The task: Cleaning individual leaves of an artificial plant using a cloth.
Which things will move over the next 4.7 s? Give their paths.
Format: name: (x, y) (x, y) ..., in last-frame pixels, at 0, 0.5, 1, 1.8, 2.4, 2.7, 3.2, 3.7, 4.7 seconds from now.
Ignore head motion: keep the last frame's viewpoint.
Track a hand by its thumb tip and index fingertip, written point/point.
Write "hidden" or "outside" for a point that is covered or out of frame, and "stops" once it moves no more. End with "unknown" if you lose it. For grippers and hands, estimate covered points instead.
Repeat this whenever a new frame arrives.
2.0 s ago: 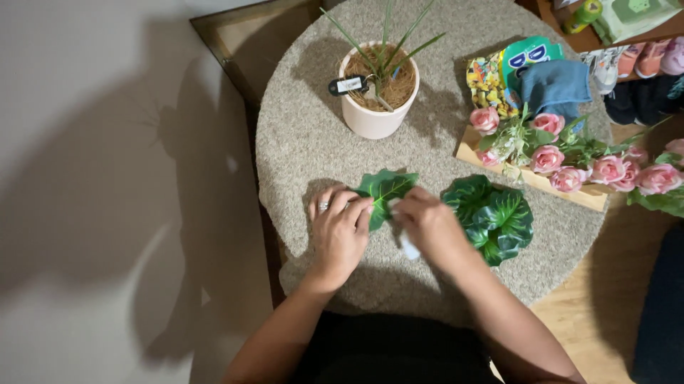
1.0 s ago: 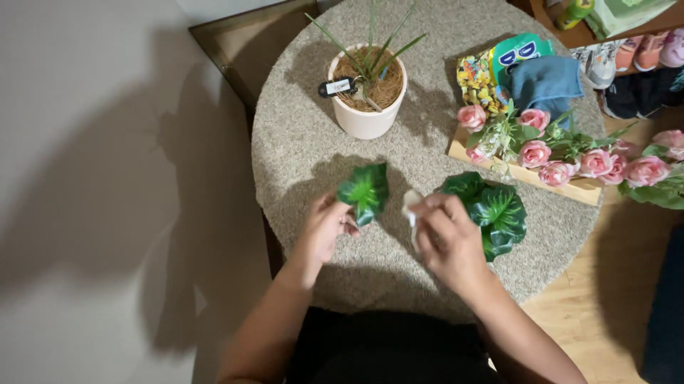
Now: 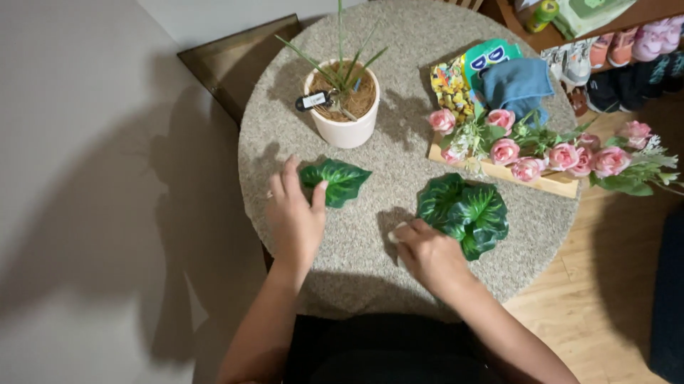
small white cloth: (398, 233) (379, 232) (417, 242) (382, 200) (388, 202) (370, 204) (363, 229) (363, 214) (390, 243)
green artificial leaf: (480, 212) (480, 210) (396, 211) (388, 204) (378, 214) (388, 203) (395, 201) (394, 200) (389, 209)
left hand: (324, 183)/(300, 161) (471, 216)/(475, 194) (376, 209)/(388, 197) (376, 238)/(366, 209) (380, 235)/(358, 196) (379, 239)/(349, 190) (369, 241)/(344, 190) (374, 240)/(345, 190) (387, 250)/(380, 214)
right hand: (402, 249)/(397, 239) (409, 260)/(416, 256) (428, 219)/(425, 204) (376, 232)/(373, 216) (391, 201)/(387, 195) (378, 211)/(371, 205) (359, 218)/(353, 215) (362, 210)/(357, 206) (399, 246)/(398, 243)

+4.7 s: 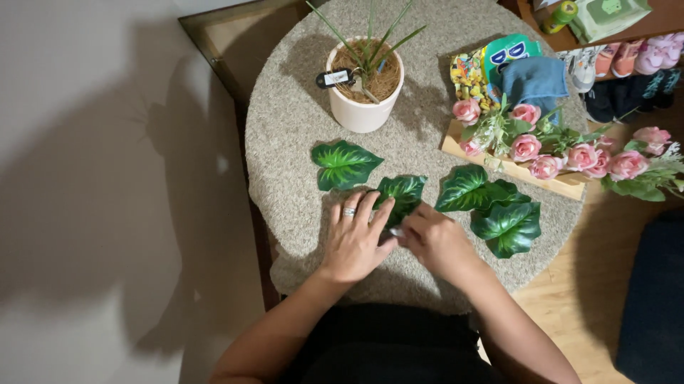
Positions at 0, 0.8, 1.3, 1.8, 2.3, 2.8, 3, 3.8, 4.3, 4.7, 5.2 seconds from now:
small white cloth: (397, 231) (443, 210) (394, 212) (431, 229) (388, 213) (413, 208) (382, 207) (409, 195) (421, 210) (427, 215) (448, 232)
green artificial leaf: (400, 196) (397, 217) (385, 219) (394, 218) (382, 210) (396, 221) (391, 227) (395, 212) (397, 192) (400, 198) (416, 209)
left hand: (395, 238)/(391, 201) (376, 213)/(372, 190) (376, 223)/(373, 218) (373, 225)/(381, 213) (395, 244)/(391, 229) (378, 235)/(383, 232) (380, 235)/(384, 233) (379, 236)/(388, 232) (384, 236)/(399, 228) (369, 219)/(375, 186) (384, 223)/(394, 205)
right hand: (406, 235)/(405, 232) (457, 208)/(457, 201) (396, 226)/(387, 223) (438, 232)/(430, 228) (392, 212)/(386, 207) (420, 211)/(416, 204) (391, 211)/(384, 206) (415, 197)/(408, 193) (424, 208)/(418, 216) (442, 217)/(429, 219) (463, 240)/(447, 246)

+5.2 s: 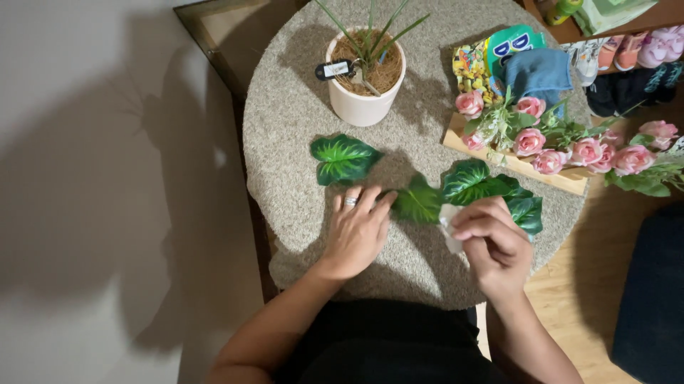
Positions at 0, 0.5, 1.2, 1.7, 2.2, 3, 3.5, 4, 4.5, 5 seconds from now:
small white cloth: (451, 225) (452, 231) (468, 216) (413, 196) (414, 226) (394, 155) (402, 185) (412, 219) (422, 255) (448, 222)
green artificial leaf: (418, 202) (429, 217) (403, 201) (398, 188) (400, 190) (406, 198) (394, 186) (397, 187) (403, 193) (402, 186)
left hand: (385, 216)/(395, 198) (418, 218)/(437, 220) (396, 192)/(389, 192) (398, 215)/(393, 201) (394, 220)/(399, 204) (390, 227)/(399, 206) (393, 225)/(395, 213) (405, 226)/(398, 204) (402, 233)/(406, 203) (381, 224)/(402, 200)
right hand: (466, 232)/(450, 239) (462, 234)/(456, 246) (481, 218)/(472, 224) (423, 206)/(418, 195) (418, 234)/(407, 231) (397, 161)/(393, 153) (398, 189)/(394, 185) (412, 202)/(405, 197) (427, 260)/(421, 251) (461, 236)/(454, 225)

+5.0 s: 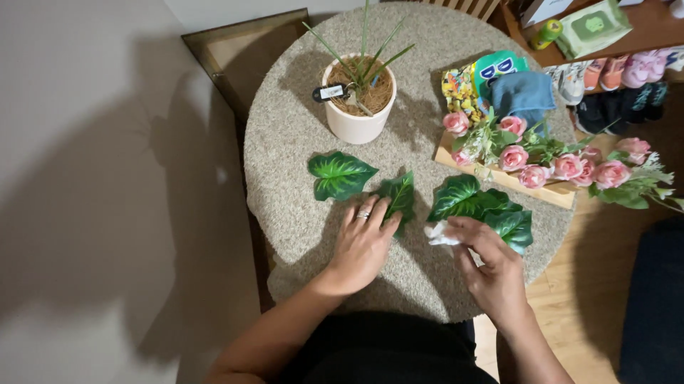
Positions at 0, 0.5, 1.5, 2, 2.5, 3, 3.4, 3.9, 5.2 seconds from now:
small white cloth: (440, 233) (439, 218) (385, 182) (396, 180) (422, 215) (457, 262) (462, 243) (386, 205) (397, 200)
green artificial leaf: (397, 199) (404, 201) (371, 197) (349, 186) (346, 166) (331, 175) stops
green artificial leaf: (455, 197) (455, 197) (455, 197) (455, 197) (455, 197) (441, 207) (393, 208) (401, 188) (408, 195)
left hand: (377, 237)/(397, 214) (389, 223)/(404, 215) (370, 210)/(380, 195) (332, 201)/(335, 183) (356, 183)/(354, 173) (419, 216)/(429, 211) (376, 199)/(400, 191) (412, 258)/(398, 239) (381, 214)/(392, 204)
right hand: (454, 246)/(446, 235) (446, 241)/(439, 218) (387, 193)/(384, 188) (381, 211)/(379, 207) (391, 251)/(384, 240) (459, 267)/(449, 253) (454, 253)/(447, 229) (397, 217)/(383, 210) (385, 229)/(379, 229)

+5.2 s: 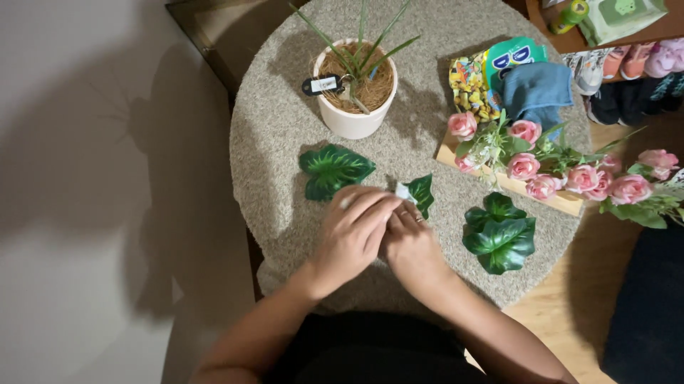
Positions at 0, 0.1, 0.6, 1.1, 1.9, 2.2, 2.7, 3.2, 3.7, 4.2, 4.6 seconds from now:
small white cloth: (403, 193) (407, 206) (418, 228) (420, 183) (424, 181) (451, 199) (401, 200) (405, 219) (386, 194) (418, 228) (392, 210)
green artificial leaf: (418, 195) (416, 199) (416, 197) (410, 203) (412, 206) (414, 204) (388, 207) (393, 214) (390, 227) (396, 217) (387, 215)
left hand: (386, 213)/(399, 203) (390, 206)/(407, 198) (398, 236)/(411, 215) (417, 243)/(410, 214) (400, 225)/(409, 216) (390, 216)/(397, 210) (382, 233)/(394, 220) (391, 241)/(391, 227) (390, 241)/(389, 231) (389, 242)/(391, 227) (394, 242)/(386, 223)
right hand: (388, 223)/(382, 223) (385, 232)/(380, 232) (422, 258)/(410, 252) (424, 189)/(420, 182) (430, 195)/(421, 188) (456, 211)/(447, 203) (407, 214)/(399, 208) (407, 226)/(398, 222) (390, 199)/(384, 198) (424, 238)/(409, 235) (398, 210)/(394, 208)

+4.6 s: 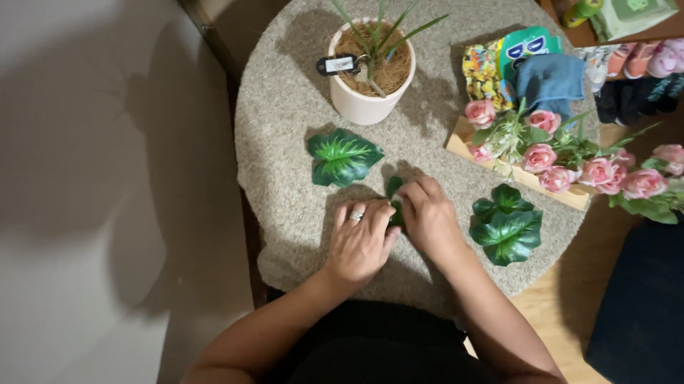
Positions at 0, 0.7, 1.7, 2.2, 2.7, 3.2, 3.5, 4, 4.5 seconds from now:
small white cloth: (398, 198) hidden (411, 209) (421, 224) (420, 217) (406, 214) (407, 218) (414, 198) (435, 213)
left hand: (399, 229)/(393, 210) (389, 236)/(386, 181) (380, 210)/(389, 198) (386, 224)/(394, 209) (393, 219)/(398, 207) (379, 222)/(397, 203) (380, 224)/(401, 201) (388, 223)/(400, 208) (414, 234)/(402, 203)
right hand: (404, 198)/(400, 196) (391, 218)/(382, 214) (380, 233)/(377, 223) (431, 239)/(417, 231) (425, 230)/(421, 227) (406, 229)/(404, 223) (407, 231)/(404, 230) (426, 211)/(417, 206) (443, 230)/(434, 227)

